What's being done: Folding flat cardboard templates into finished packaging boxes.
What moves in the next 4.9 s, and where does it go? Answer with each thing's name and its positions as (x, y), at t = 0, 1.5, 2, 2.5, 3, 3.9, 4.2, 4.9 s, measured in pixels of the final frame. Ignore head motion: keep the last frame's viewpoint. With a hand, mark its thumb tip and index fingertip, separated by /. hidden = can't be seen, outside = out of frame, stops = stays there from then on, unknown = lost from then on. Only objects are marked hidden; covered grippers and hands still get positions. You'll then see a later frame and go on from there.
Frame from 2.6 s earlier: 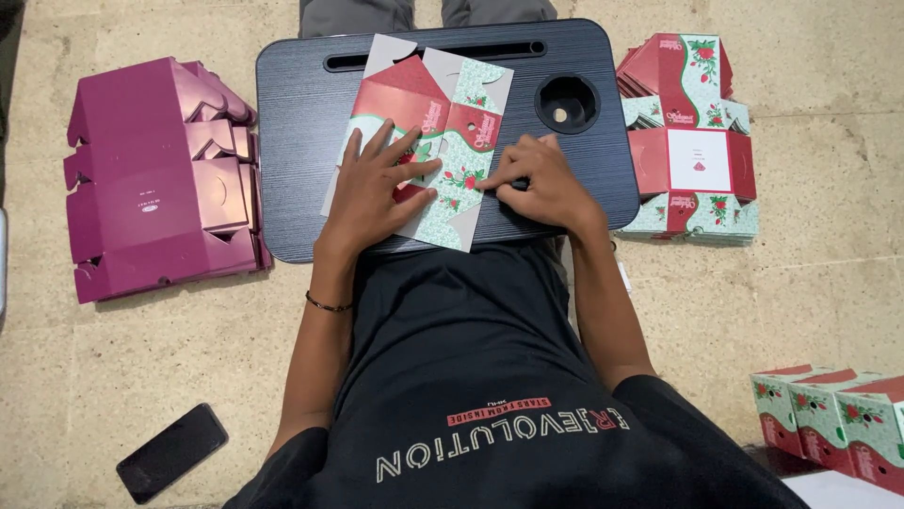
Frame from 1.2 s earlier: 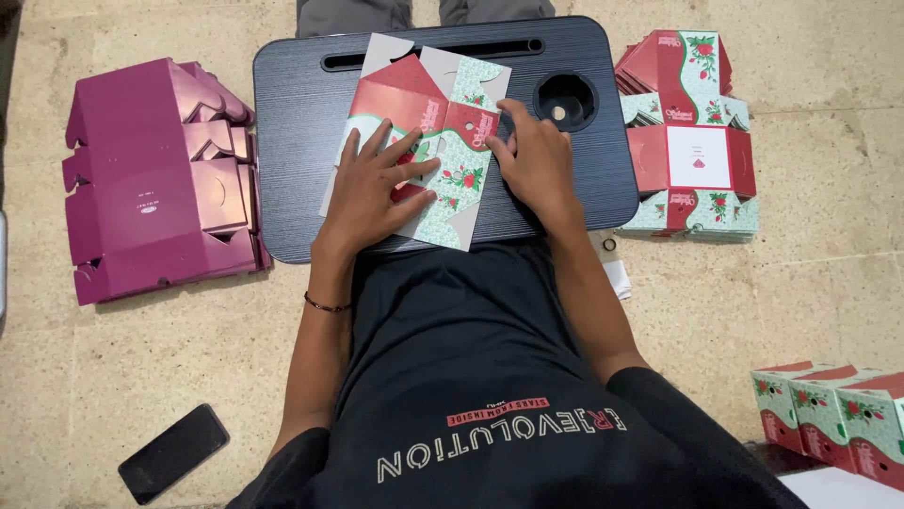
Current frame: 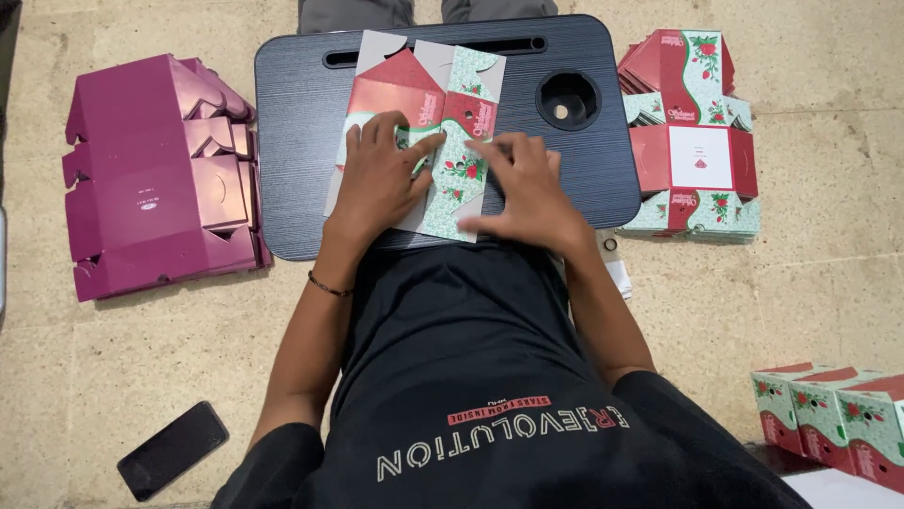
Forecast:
red and mint floral cardboard box template: (421, 137) (460, 116) (409, 131) (411, 125) (432, 128) stops
left hand: (426, 167)/(438, 140) (341, 156)/(334, 111) (322, 142)/(350, 122) (339, 143)/(328, 110) (439, 173)/(400, 122) (432, 173)/(406, 122) stops
right hand: (455, 230)/(465, 142) (592, 115)/(637, 72) (431, 234)/(421, 181) (442, 222)/(433, 185) (431, 229)/(423, 204) (488, 148)/(511, 103) (471, 174)/(506, 104) (497, 140)/(500, 118)

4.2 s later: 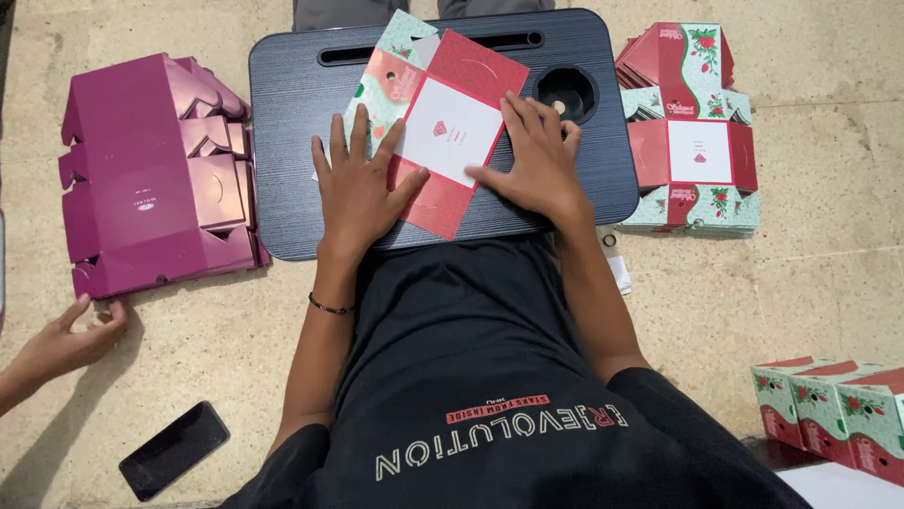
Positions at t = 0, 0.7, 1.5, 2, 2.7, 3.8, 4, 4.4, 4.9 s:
red and mint floral cardboard box template: (427, 127) (427, 127) (426, 119) (400, 113) (499, 120) (454, 99) (444, 95) (435, 93) (440, 99)
left hand: (427, 170)/(400, 120) (425, 171)/(399, 121) (351, 138)/(347, 120) (336, 161)/(326, 124) (411, 210)/(421, 169) (423, 211)/(416, 216) (419, 208)/(440, 178) (417, 211)/(448, 174) (445, 219)/(427, 224)
right hand: (467, 171)/(502, 100) (493, 137)/(496, 114) (485, 148)/(489, 116) (413, 234)/(421, 157) (587, 103)/(620, 64) (476, 204)/(485, 184) (469, 171)/(485, 168) (452, 178)/(484, 169) (453, 188)/(483, 168)

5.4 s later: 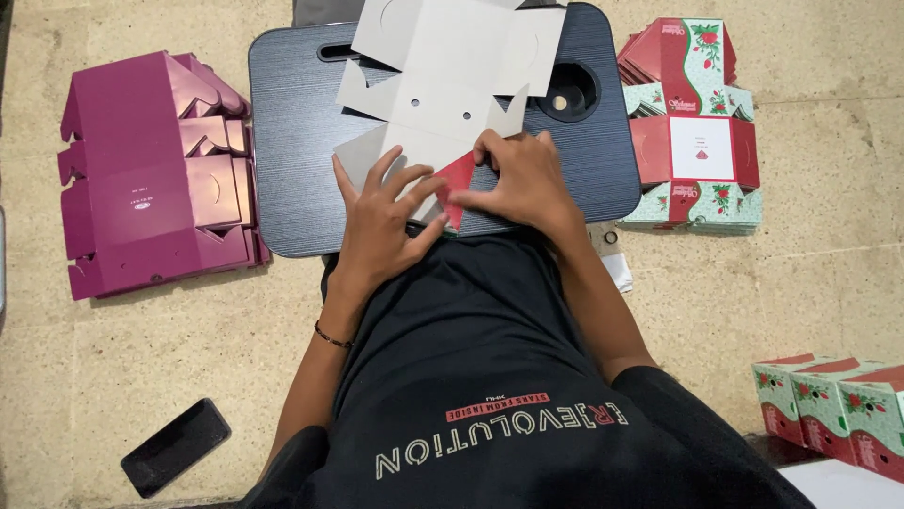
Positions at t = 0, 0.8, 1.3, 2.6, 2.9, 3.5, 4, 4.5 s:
left hand: (446, 216)/(447, 185) (446, 210)/(448, 188) (447, 209)/(447, 187) (381, 182)/(411, 168) (417, 196)/(439, 165) (404, 192)/(432, 147) (439, 194)/(437, 154) (451, 208)/(437, 152)
right hand: (447, 201)/(480, 165) (457, 175)/(483, 178) (458, 175)/(482, 173) (464, 172)/(463, 135) (486, 144)/(479, 136) (459, 143)/(478, 112) (449, 161)/(447, 135) (449, 183)/(448, 153)

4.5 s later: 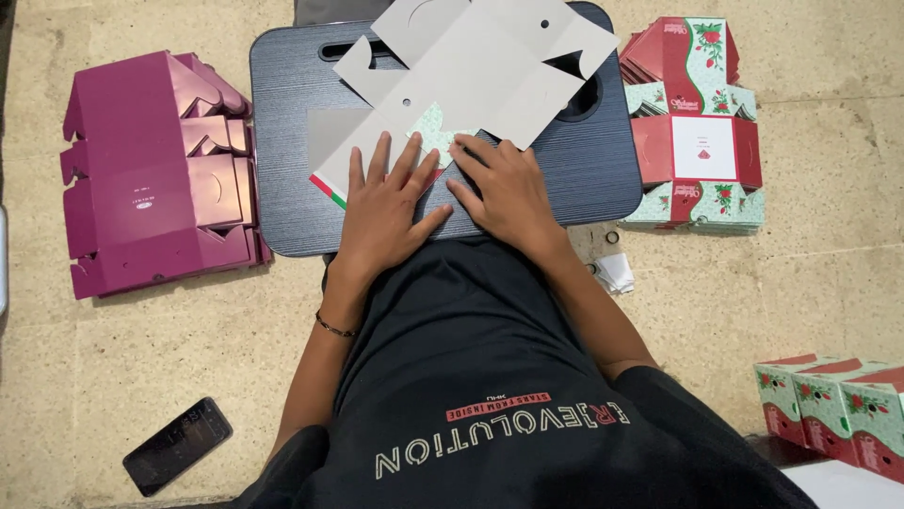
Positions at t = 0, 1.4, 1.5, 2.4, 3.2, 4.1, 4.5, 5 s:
left hand: (452, 207)/(438, 152) (41, 215)/(57, 224) (70, 179)/(71, 198) (426, 168)/(438, 156) (429, 174)/(440, 160) (430, 177)/(439, 161) (413, 182)/(429, 170) (453, 190)/(452, 154)
right hand: (450, 182)/(449, 152) (447, 186)/(446, 150) (448, 189)/(447, 153) (450, 185)/(446, 155) (449, 184)/(453, 152) (459, 187)/(456, 149) (543, 152)/(527, 137) (503, 136)/(494, 102)

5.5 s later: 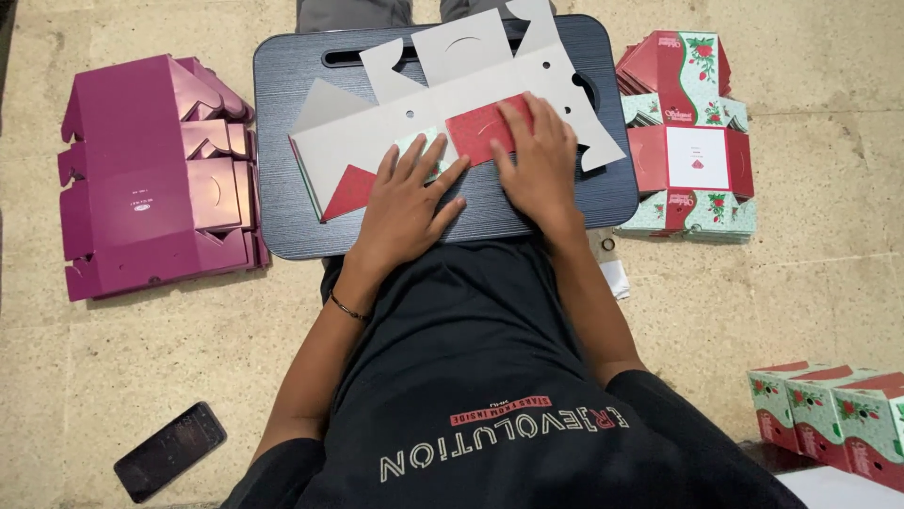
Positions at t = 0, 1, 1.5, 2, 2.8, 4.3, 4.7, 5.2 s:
red and mint floral cardboard box template: (449, 116) (447, 115) (447, 115) (448, 116) (413, 118) (366, 132) stops
left hand: (464, 201)/(468, 157) (459, 204)/(463, 161) (459, 203)/(464, 161) (459, 205)/(463, 161) (419, 195)/(420, 175) (417, 185)/(415, 153) stops
right hand: (493, 142)/(502, 103) (483, 144)/(529, 86) (476, 150)/(521, 87) (473, 152)/(521, 87) (571, 164)/(548, 127) (502, 150)/(514, 100) (490, 156)/(513, 100) (490, 158)/(511, 102)

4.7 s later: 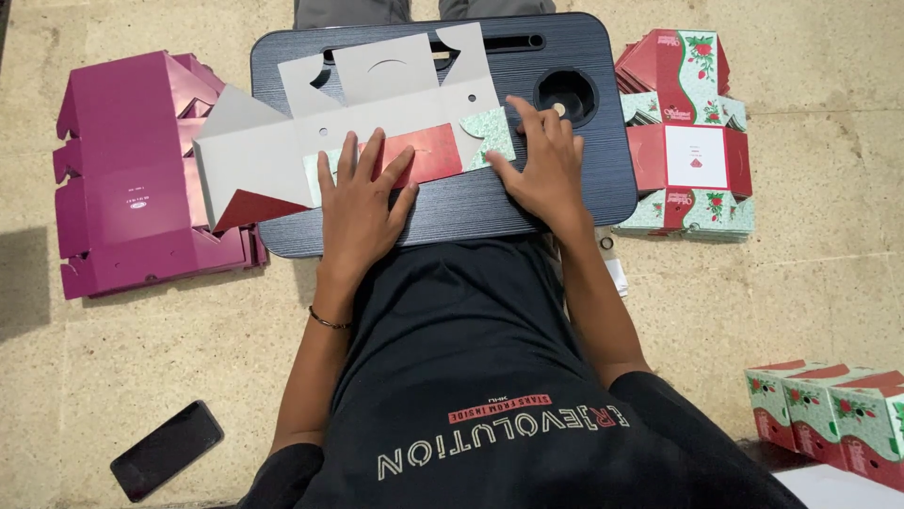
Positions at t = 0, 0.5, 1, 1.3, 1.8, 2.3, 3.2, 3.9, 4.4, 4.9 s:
red and mint floral cardboard box template: (364, 130) (364, 131) (364, 130) (369, 135) (376, 121) (435, 109) stops
left hand: (415, 184)/(413, 152) (415, 183)/(413, 152) (415, 183)/(413, 153) (422, 190)/(419, 168) (378, 163)/(376, 152) (442, 213)/(410, 149) (443, 206)/(413, 164) stops
right hand: (489, 155)/(512, 98) (488, 157)/(510, 100) (484, 159)/(508, 107) (483, 162)/(504, 115) (497, 168)/(493, 164) (490, 180)/(498, 166) (470, 196)/(470, 180) (465, 182)/(473, 138) (466, 179)/(474, 142) (468, 179)/(472, 147)

